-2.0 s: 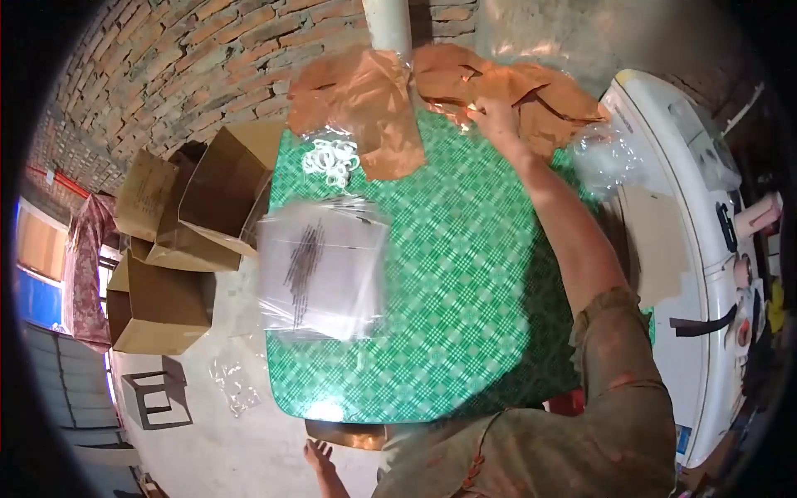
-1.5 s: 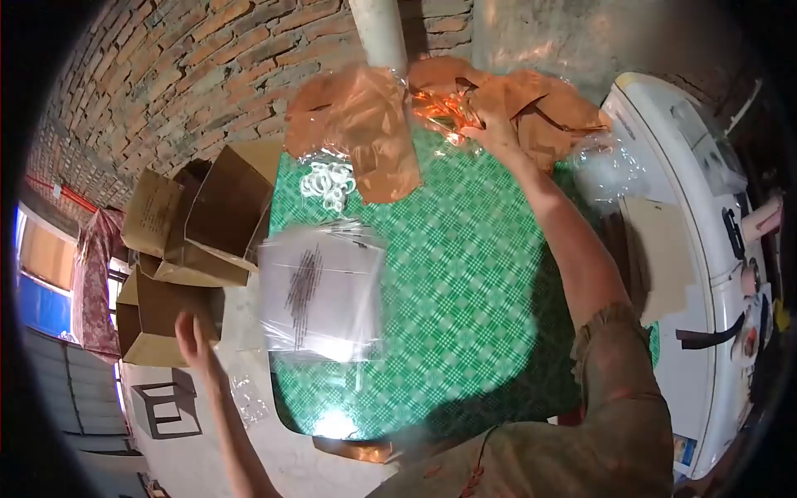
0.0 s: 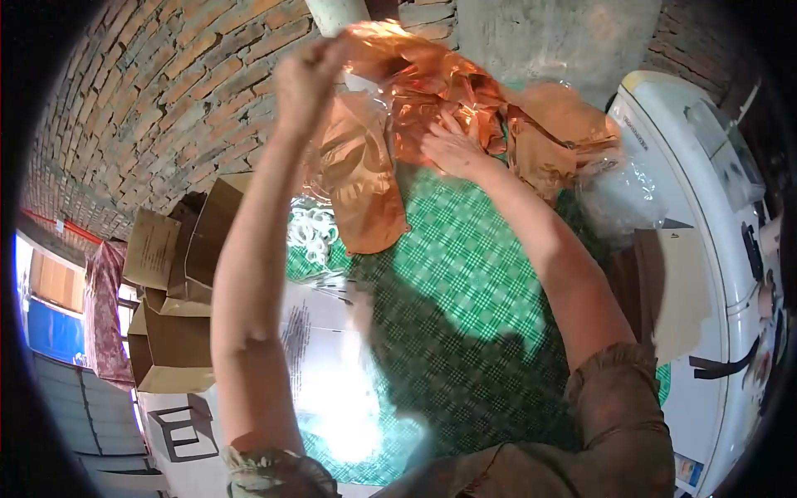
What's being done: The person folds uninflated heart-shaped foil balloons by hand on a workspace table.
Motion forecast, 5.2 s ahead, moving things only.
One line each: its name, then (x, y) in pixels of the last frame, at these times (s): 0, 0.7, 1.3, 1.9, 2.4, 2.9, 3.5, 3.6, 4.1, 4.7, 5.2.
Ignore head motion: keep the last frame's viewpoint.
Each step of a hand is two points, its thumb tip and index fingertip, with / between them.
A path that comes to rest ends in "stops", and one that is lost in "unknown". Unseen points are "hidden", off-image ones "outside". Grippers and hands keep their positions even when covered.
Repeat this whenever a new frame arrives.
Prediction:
copper foil balloon with triangular hole: (405, 60) (141, 144) (247, 141) (359, 127) (427, 359) (449, 358) stops
copper foil balloon: (442, 115) (446, 114) (442, 126) (444, 134) (447, 145) (447, 145) (438, 114) (427, 109) (348, 93) (386, 87) (435, 100)
left hand: (346, 46)/(341, 36) (71, 127)/(71, 123) (145, 62)/(155, 54) (171, 64)/(185, 20) outside/(434, 497) (456, 466)/(444, 447) (483, 202)/(483, 165) (479, 180)/(472, 143) (328, 106)/(301, 101) (388, 86)/(387, 68) (453, 163)/(447, 157)
right hand: (427, 158)/(422, 148) (426, 155)/(438, 161) (421, 74)/(435, 73) (471, 185)/(493, 170) (563, 343)/(565, 339) (558, 275)/(546, 254) (468, 115)/(466, 116) (450, 87)/(449, 90) (455, 128)/(456, 90) (445, 147)/(466, 117) (465, 150)/(479, 142)

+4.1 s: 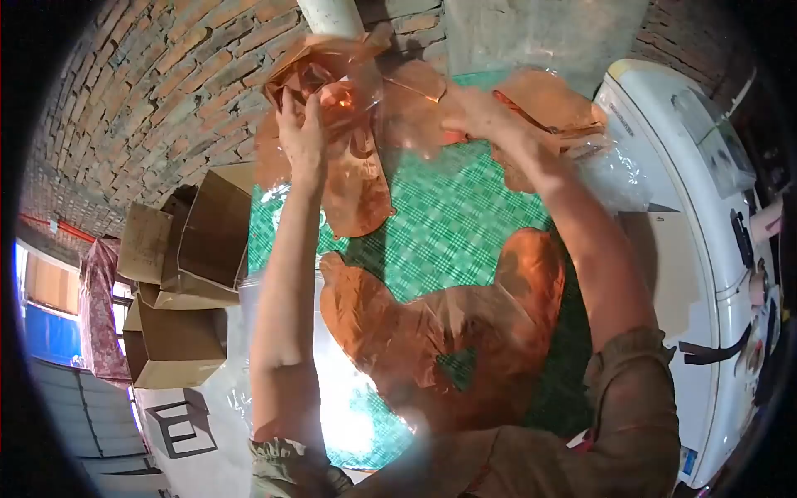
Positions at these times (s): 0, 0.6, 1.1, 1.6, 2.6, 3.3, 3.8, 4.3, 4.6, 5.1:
copper foil balloon: (334, 81) (371, 75) (419, 87) (415, 103) (421, 112) stops
copper foil balloon: (351, 174) (351, 174) (351, 174) (351, 174) (351, 174) (351, 174) (351, 174) (314, 159) (321, 156) (326, 147)
left hand: (314, 94)/(288, 90) (372, 73)/(371, 56) (437, 147)/(431, 141) (457, 152)/(454, 116) (208, 391)/(191, 384) (193, 349)/(182, 326) (216, 259)/(212, 254) (341, 221)/(336, 191) (345, 203)/(342, 193) (344, 199)/(347, 193)
right hand: (439, 113)/(441, 77) (430, 132)/(451, 103) (450, 134)/(464, 127) (466, 81)/(468, 89) outside (377, 248)/(366, 224) (378, 217)/(376, 213) (372, 196)/(379, 192) (371, 191)/(378, 189) (364, 195)/(372, 186)

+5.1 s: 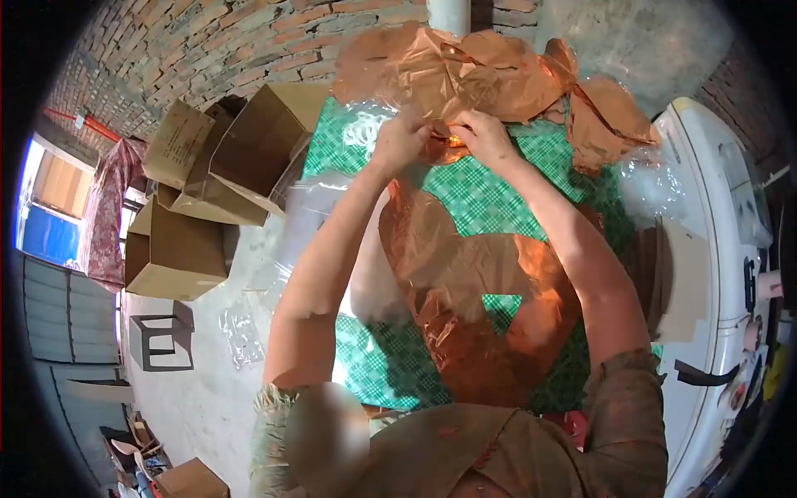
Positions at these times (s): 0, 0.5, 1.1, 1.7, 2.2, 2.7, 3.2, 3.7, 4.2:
copper foil balloon: (430, 77) (426, 76) (424, 77) (424, 80) (416, 69) (419, 55) outside (230, 86) (450, 171)
left hand: (428, 129)/(429, 126) (428, 128)/(420, 131) (428, 131)/(417, 133) (422, 120)/(419, 128) (417, 103)/(416, 101) (405, 27)/(404, 24) unknown
right hand: (449, 131)/(456, 127) (451, 122)/(459, 127) (448, 124)/(459, 110) (450, 129)/(456, 129) (456, 114)/(470, 104) (415, 116)/(418, 87) (407, 109)/(417, 82) (348, 127)/(348, 75) (539, 143)/(528, 139)

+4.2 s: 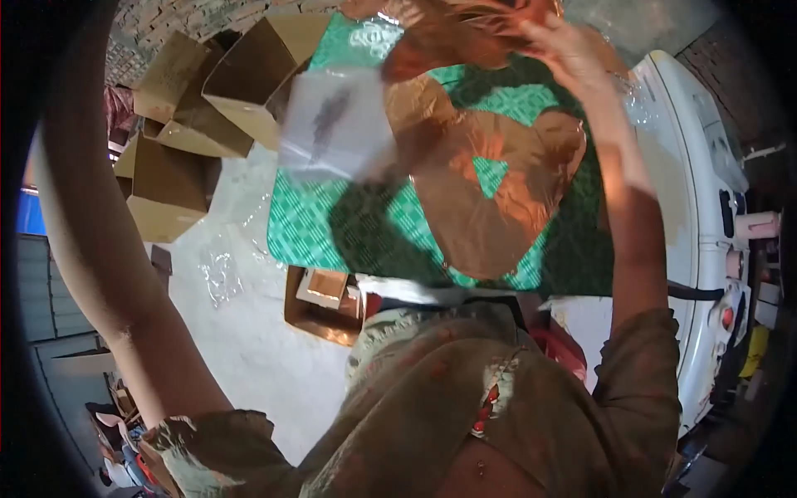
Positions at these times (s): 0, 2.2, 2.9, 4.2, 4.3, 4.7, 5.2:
copper foil balloon: (455, 35) (497, 178) (496, 179) (506, 180) stops
right hand: (524, 20)/(516, 20) (489, 74)/(482, 65) (476, 81)/(472, 69) (511, 237)/(529, 198) (511, 239)/(529, 197) (509, 239)/(531, 196) (502, 209)/(518, 166)

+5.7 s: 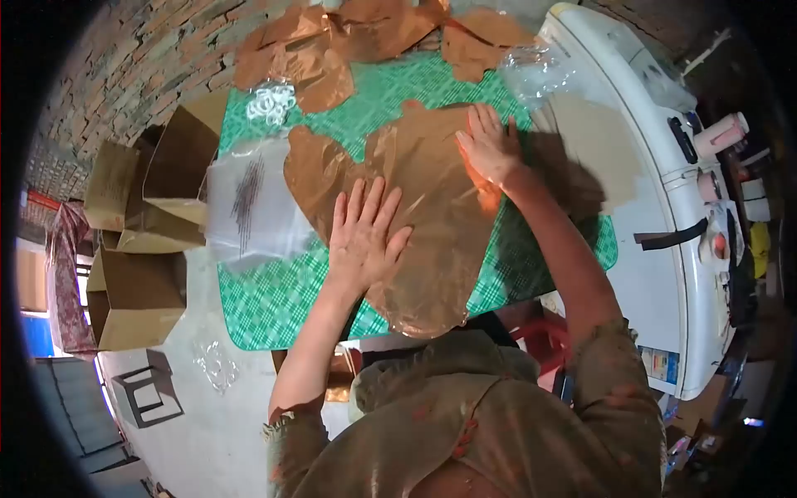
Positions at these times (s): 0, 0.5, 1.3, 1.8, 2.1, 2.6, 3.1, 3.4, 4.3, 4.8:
copper foil balloon: (483, 40) (476, 41) (482, 39) (479, 33) (483, 28) (470, 31) (466, 41) (452, 24) (395, 61) (493, 215)
right hand: (459, 138)/(470, 110) (500, 43)/(500, 45) (458, 52)/(462, 51) outside outside (476, 10)/(473, 18) (478, 19)/outside (471, 5)/outside outside (471, 88)/(467, 87)

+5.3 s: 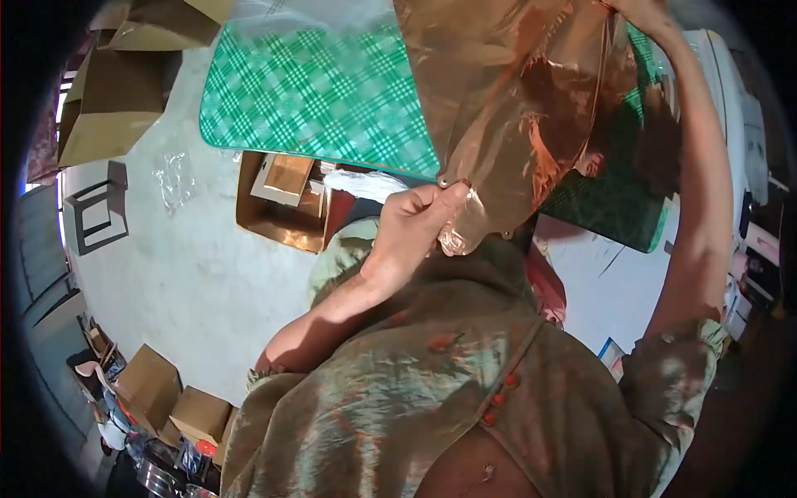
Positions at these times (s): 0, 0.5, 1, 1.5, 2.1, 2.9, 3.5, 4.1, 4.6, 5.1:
copper foil balloon: (529, 106) (540, 110) (532, 98) (526, 94) (520, 92) (527, 95) stops
left hand: (459, 182)/(456, 221) (457, 179)/(462, 216) (461, 181)/(466, 217) (461, 178)/(470, 215) (456, 178)/(463, 216) (449, 175)/(462, 214) (414, 183)/(412, 203) (509, 157)/(517, 80) (507, 156)/(517, 83) (505, 155)/(513, 85)
right hand: outside outside outside outside outside (499, 64)/(509, 11) (492, 65)/(502, 16) (501, 63)/(502, 16) (556, 29)/outside (509, 50)/(509, 11)

